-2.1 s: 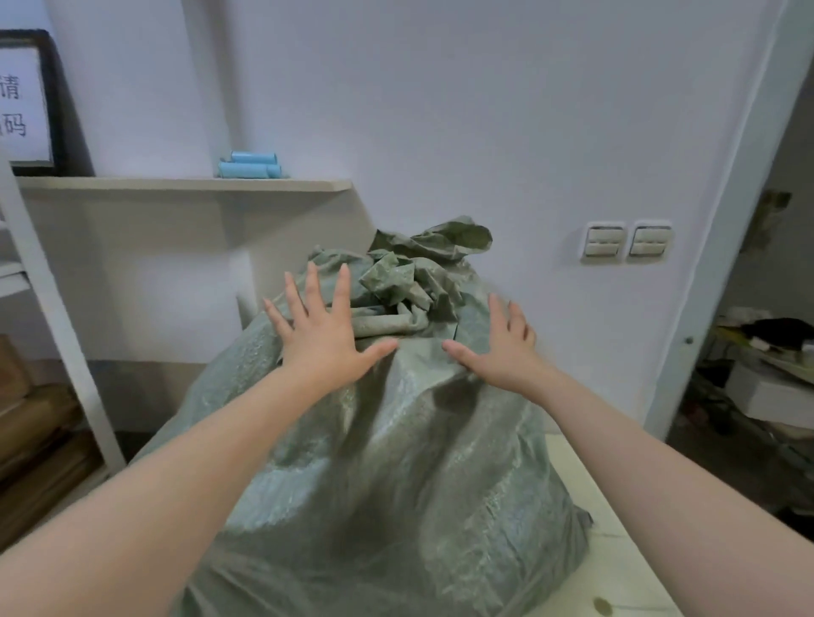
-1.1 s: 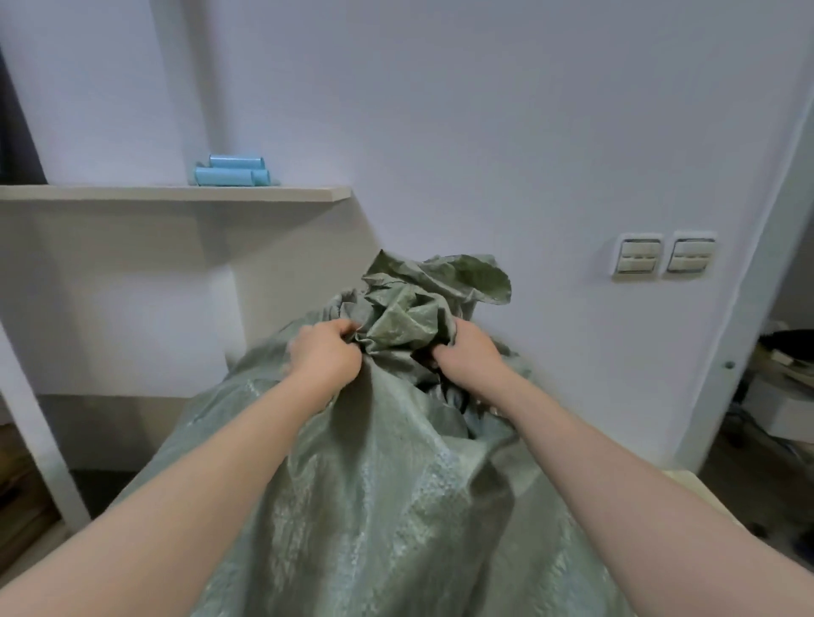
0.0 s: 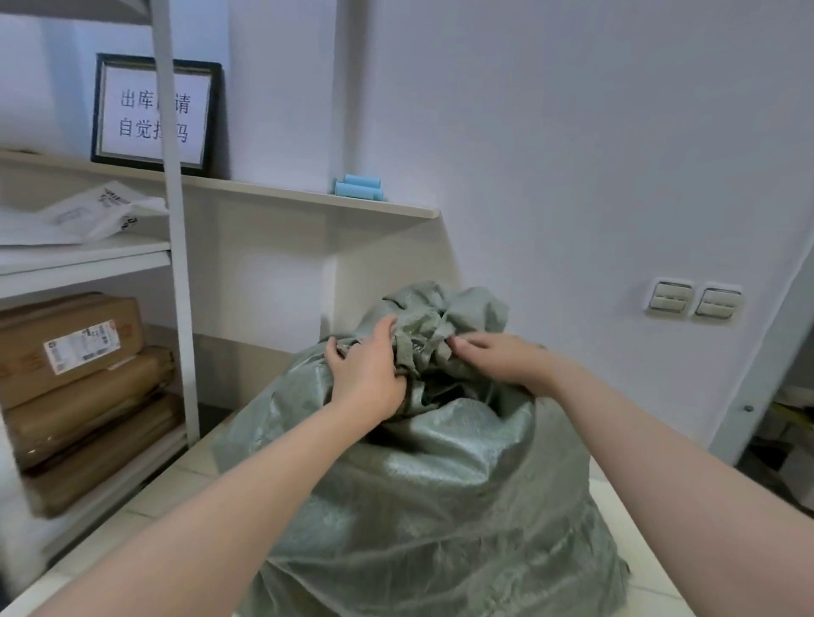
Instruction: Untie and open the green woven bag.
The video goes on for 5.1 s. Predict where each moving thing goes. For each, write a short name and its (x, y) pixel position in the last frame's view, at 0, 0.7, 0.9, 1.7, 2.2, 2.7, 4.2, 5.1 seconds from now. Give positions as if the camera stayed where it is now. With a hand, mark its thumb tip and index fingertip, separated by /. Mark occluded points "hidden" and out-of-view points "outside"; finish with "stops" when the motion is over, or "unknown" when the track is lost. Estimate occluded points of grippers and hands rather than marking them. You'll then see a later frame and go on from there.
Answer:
green woven bag: (432, 464) (406, 476) (398, 479) (449, 478) (574, 456) (646, 462) (536, 461) (493, 480)
left hand: (395, 368)/(390, 318) (432, 386)/(389, 309) (413, 387)/(393, 342) (430, 362)/(445, 329) (570, 316)/(580, 279) (562, 340)/(547, 309) (389, 413)/(383, 386) (356, 434)/(345, 432)
right hand: (445, 339)/(449, 340) (414, 386)/(422, 389) (450, 374)/(465, 368) (582, 377)/(575, 389) (718, 317)/(699, 339) (631, 284)/(638, 307) (584, 386)/(569, 349) (429, 363)/(435, 351)

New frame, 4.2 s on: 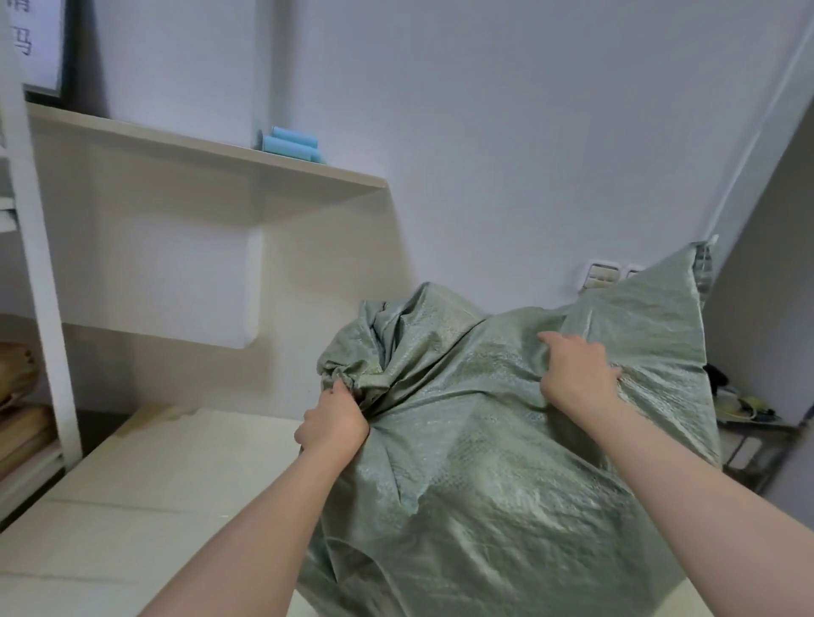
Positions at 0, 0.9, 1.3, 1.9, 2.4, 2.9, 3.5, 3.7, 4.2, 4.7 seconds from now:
green woven bag: (509, 452) (457, 476) (465, 471) (553, 424) (545, 427) (546, 462) (552, 479) (557, 482) (510, 486) (491, 504)
left hand: (347, 415)/(337, 383) (306, 441)/(290, 438) (308, 464)/(266, 437) (430, 429)/(430, 410) (402, 503)/(408, 492) (376, 395)/(353, 401) (529, 326)/(468, 310) (535, 324)/(494, 291) (425, 377)/(437, 374) (414, 403)/(399, 362)
right hand: (559, 374)/(540, 335) (394, 355)/(398, 341) (472, 355)/(475, 362) (564, 275)/(550, 277) (443, 358)/(432, 359) (413, 412)/(410, 419) (589, 361)/(593, 355) (555, 377)/(547, 393) (477, 389)/(474, 366) (536, 373)/(555, 358)

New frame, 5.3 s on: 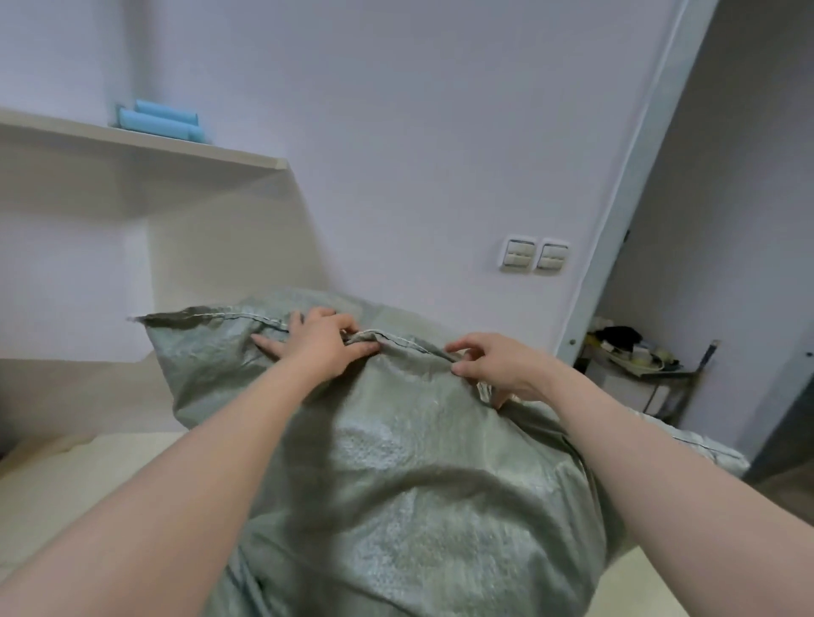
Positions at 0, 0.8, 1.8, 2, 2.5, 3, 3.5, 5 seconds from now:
green woven bag: (413, 464) (405, 468) (380, 445) (376, 409) (331, 403) (378, 421) (393, 433) (346, 421)
left hand: (382, 341)/(361, 339) (337, 316)/(325, 334) (318, 295)/(301, 310) (304, 259)/(289, 272) (237, 287)/(226, 302) (407, 313)/(371, 259) (409, 313)/(363, 314) (387, 267)/(372, 256)
right hand: (451, 367)/(443, 352) (464, 383)/(485, 377) (474, 324)/(471, 330) (455, 283)/(451, 282) (366, 286)/(365, 291) (438, 288)/(434, 290) (502, 343)/(502, 358) (390, 293)/(398, 289)

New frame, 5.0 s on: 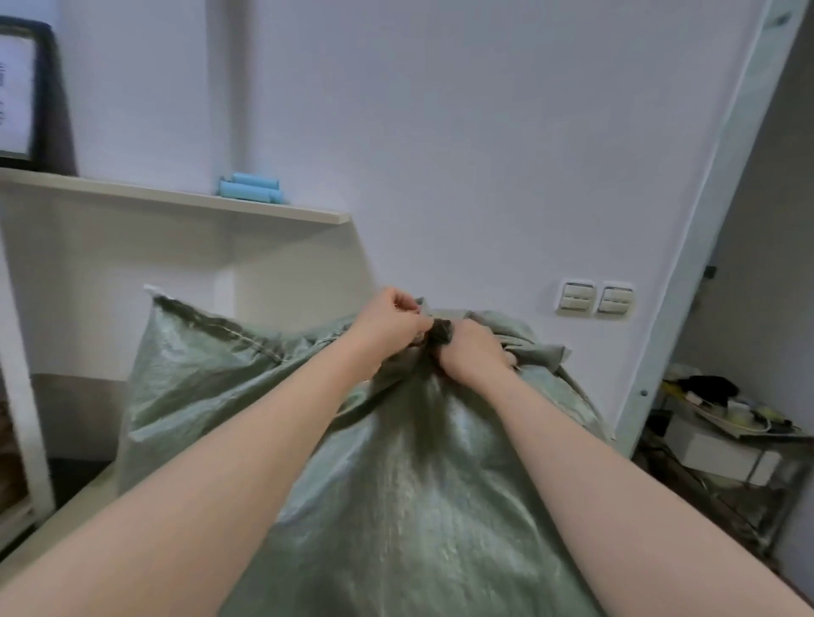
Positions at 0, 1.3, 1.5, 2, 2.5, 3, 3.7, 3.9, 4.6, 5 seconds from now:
green woven bag: (388, 464) (397, 429) (393, 427) (399, 456) (413, 410) (426, 442) (439, 470) (437, 456) (429, 447) (419, 454)
left hand: (431, 317)/(416, 307) (362, 311)/(356, 322) (386, 284)/(384, 292) (379, 321)/(328, 271) (406, 242)/(412, 241) (466, 344)/(395, 277) (366, 370)/(354, 348) (386, 319)/(393, 298) (413, 331)/(406, 322) (379, 369)/(340, 307)
right hand: (435, 340)/(443, 335) (449, 315)/(454, 316) (409, 316)/(425, 275) (431, 310)/(437, 312) (468, 274)/(456, 261) (458, 319)/(507, 300) (528, 386)/(538, 388) (541, 355)/(533, 360) (498, 327)/(522, 333) (476, 357)/(487, 359)

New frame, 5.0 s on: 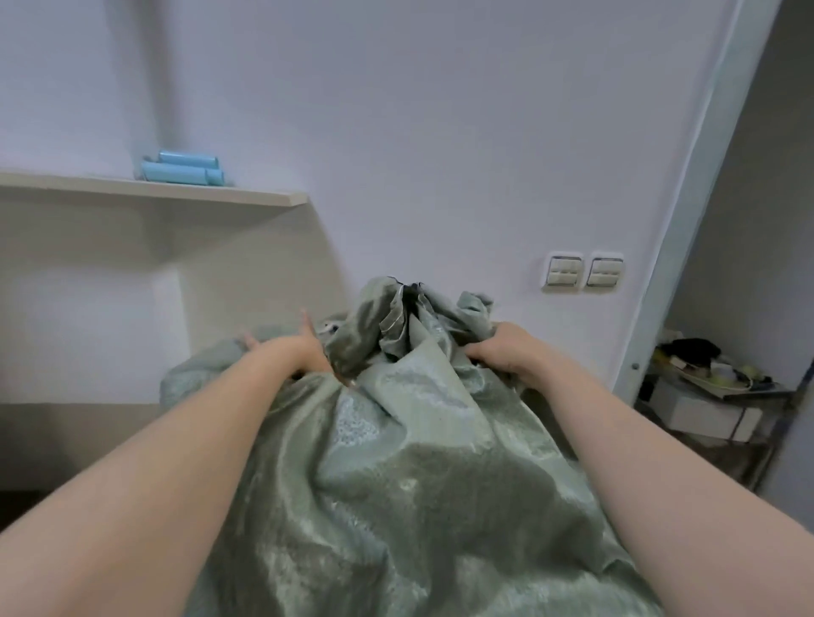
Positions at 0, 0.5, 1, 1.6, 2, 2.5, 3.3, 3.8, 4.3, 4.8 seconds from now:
green woven bag: (401, 471) (422, 433) (410, 422) (397, 455) (387, 489) (391, 468) (401, 486) (407, 488) (430, 491) (423, 480)
left hand: (349, 374)/(299, 305) (344, 274)/(342, 269) (392, 266)/(368, 264) (389, 315)/(330, 320) (346, 400)/(263, 320) (329, 279)/(354, 277) (429, 335)/(370, 271) (452, 410)/(377, 354) (475, 316)/(470, 299) (458, 310)/(462, 291)
right hand: (459, 353)/(472, 354) (487, 301)/(490, 293) (449, 289)/(447, 282) (450, 315)/(491, 321) (429, 411)/(479, 385) (447, 287)/(433, 288) (471, 329)/(471, 326) (544, 443)/(589, 426) (575, 363)/(557, 366) (512, 379)/(510, 373)

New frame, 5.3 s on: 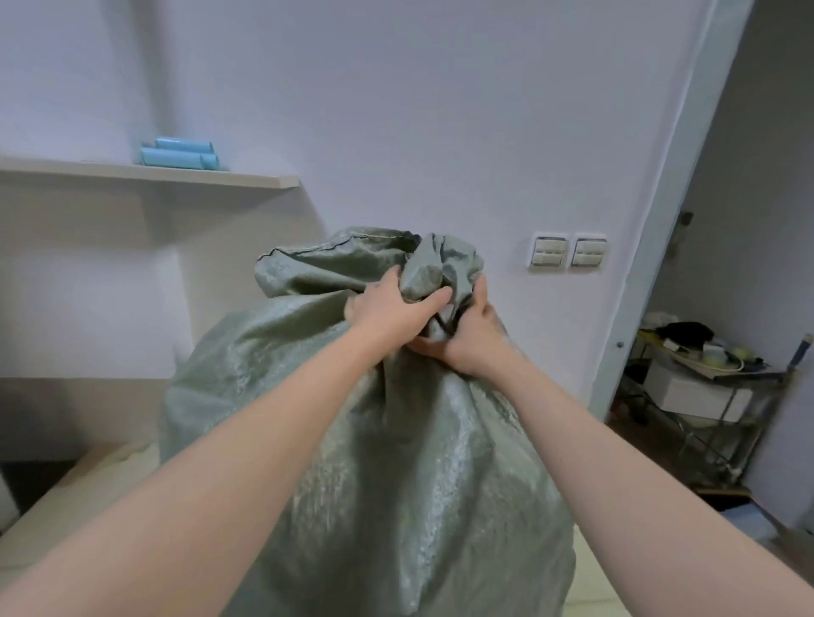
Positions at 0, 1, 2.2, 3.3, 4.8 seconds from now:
green woven bag: (388, 445) (357, 430) (356, 450) (357, 425) (373, 429)
left hand: (449, 287)/(403, 264) (303, 262)/(320, 252) (373, 309)/(351, 291) (341, 307)/(332, 306) (286, 360)/(281, 355)
right hand: (402, 340)/(484, 273) (398, 277)/(410, 282) (340, 341)/(405, 285) (408, 299)/(422, 279) (452, 347)/(454, 353)

